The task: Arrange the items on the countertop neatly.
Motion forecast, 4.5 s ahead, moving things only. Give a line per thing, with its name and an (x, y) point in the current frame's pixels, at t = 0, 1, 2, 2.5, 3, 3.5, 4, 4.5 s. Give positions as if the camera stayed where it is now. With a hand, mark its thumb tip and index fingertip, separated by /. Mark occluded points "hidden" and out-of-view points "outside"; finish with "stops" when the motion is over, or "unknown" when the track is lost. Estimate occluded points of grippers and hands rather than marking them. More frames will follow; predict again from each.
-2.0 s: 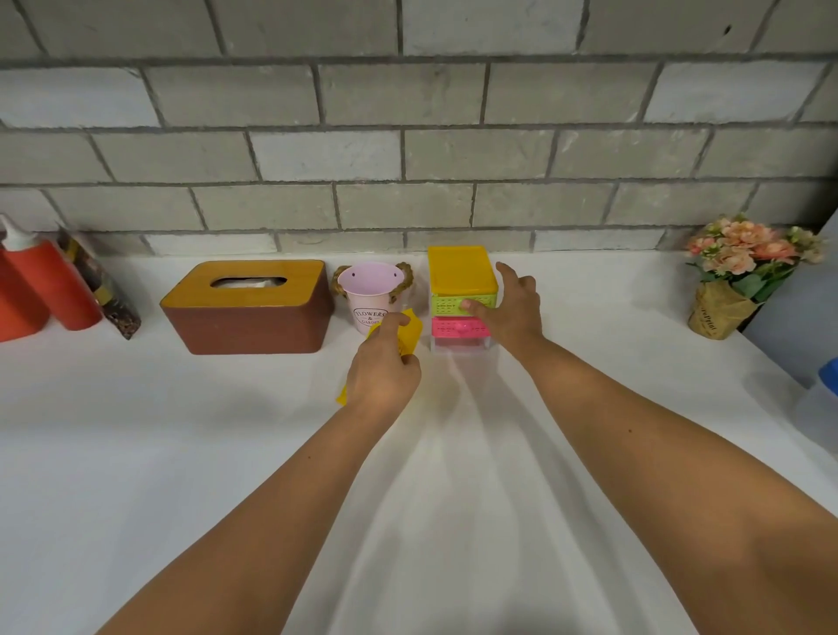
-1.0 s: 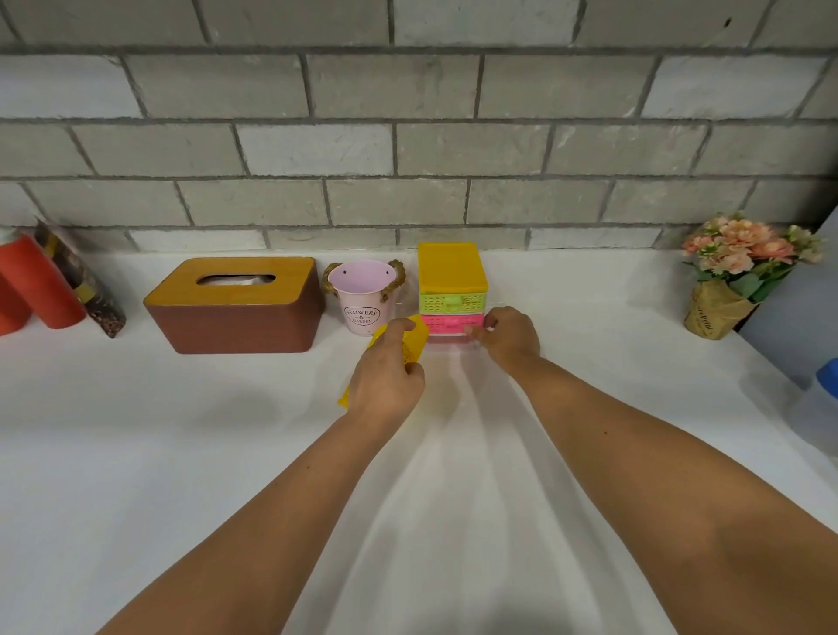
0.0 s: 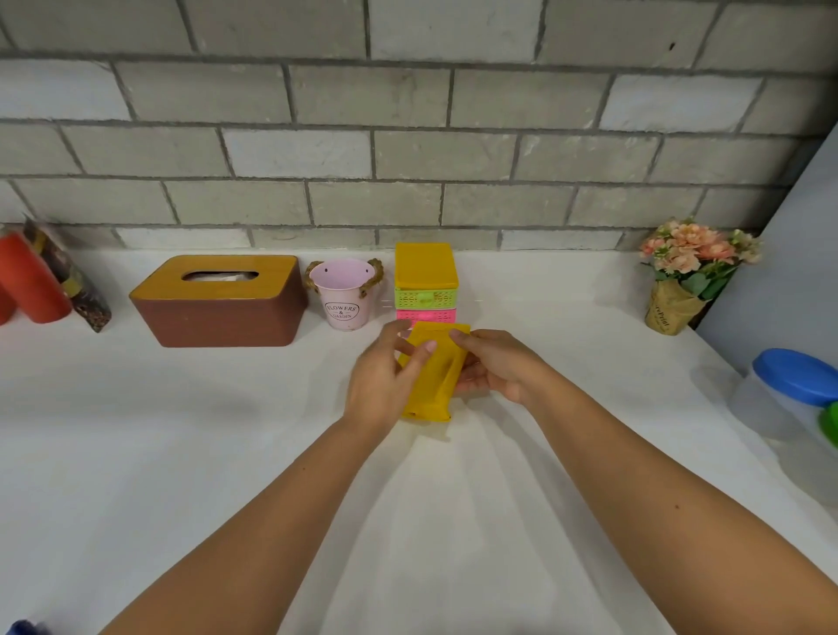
yellow plastic drawer: (433, 372) (426, 366) (424, 353) (423, 341) stops
left hand: (433, 335)/(413, 320) (402, 392)/(394, 384) (393, 366)/(393, 358) (399, 339)/(398, 329) (398, 334)/(406, 322) (404, 344)/(385, 344) (522, 320)/(520, 342) (640, 300)/(623, 303)
right hand: (447, 333)/(444, 348) (434, 377)/(430, 357) (442, 364)/(446, 338) (445, 338)/(447, 328) (447, 333)/(445, 327) (456, 329)/(471, 319) (582, 336)/(593, 328) (684, 304)/(710, 292)

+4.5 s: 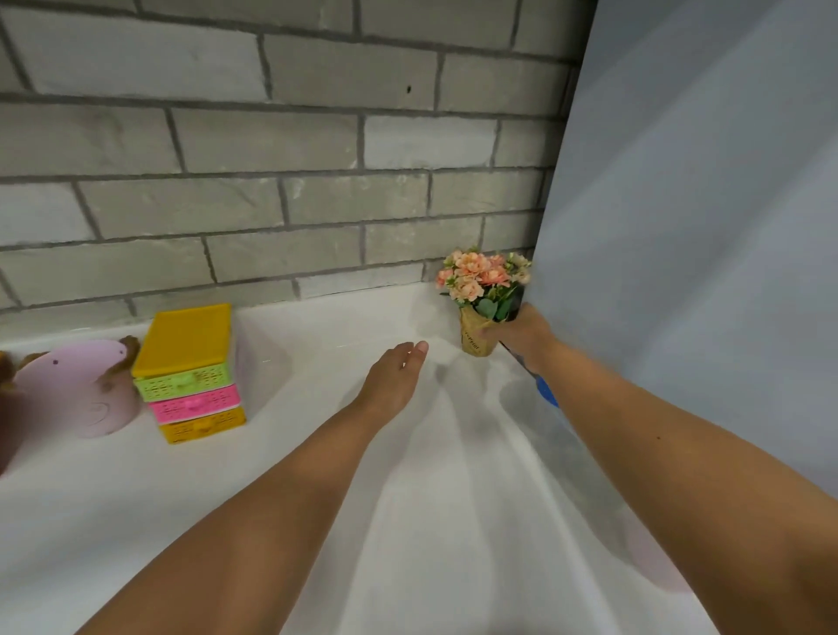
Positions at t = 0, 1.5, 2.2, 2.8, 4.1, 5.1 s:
peach flower bouquet in brown wrap: (482, 301) (441, 290) (65, 232) (23, 305) (34, 348) (42, 350)
left hand: (423, 340)/(418, 341) (430, 296)/(433, 299) outside/(42, 259) outside/(11, 340) outside (198, 363)/(217, 350)
right hand: (470, 334)/(498, 314) (434, 323)/(439, 304) (4, 290)/(38, 259) outside/(32, 316) (27, 379)/(91, 342) (250, 416)/(300, 390)

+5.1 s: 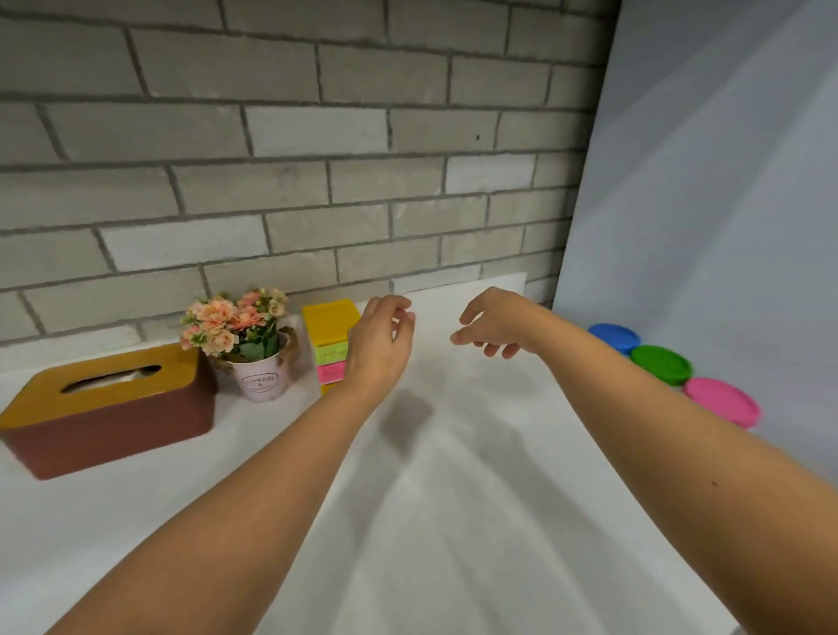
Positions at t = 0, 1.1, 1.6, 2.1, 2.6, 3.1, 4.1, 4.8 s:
set of three jars with blue, green and pink lids: (659, 372) (661, 376) (545, 366) (455, 335) (429, 325) (427, 328) (417, 327) (417, 327)
left hand: (405, 313)/(408, 307) (608, 370)/(608, 370) (481, 329)/(475, 338) (403, 322)/(391, 328) (392, 317)/(378, 324) (395, 319)/(375, 326) (349, 362)/(352, 365) outside
right hand: (450, 337)/(464, 328) (673, 419)/(709, 378) (599, 398)/(593, 338) (503, 348)/(507, 300) (476, 329)/(478, 294) (473, 327)/(474, 296) (398, 341)/(396, 331) outside

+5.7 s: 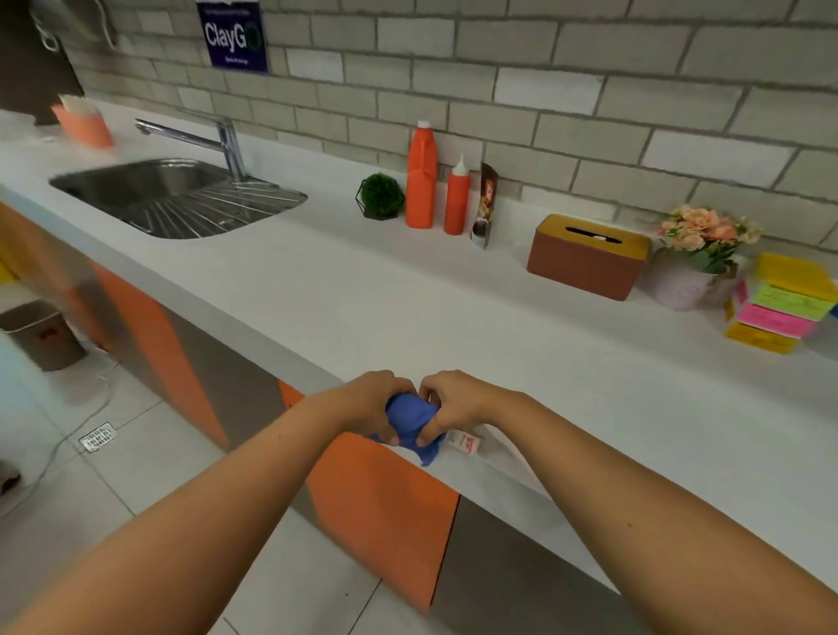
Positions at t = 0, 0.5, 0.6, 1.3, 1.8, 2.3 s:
blue cloth: (411, 423) (272, 327) (258, 316) (210, 264) (228, 276) (221, 273)
left hand: (399, 440)/(417, 404) (235, 336)/(251, 304) (222, 322)/(240, 289) (182, 259)/(200, 236) (186, 266)/(214, 252) (180, 258)/(224, 235)
right hand: (416, 444)/(419, 413) (249, 333)/(262, 319) (234, 318)/(247, 306) (190, 252)/(203, 249) (187, 255)/(211, 255) (179, 256)/(213, 243)

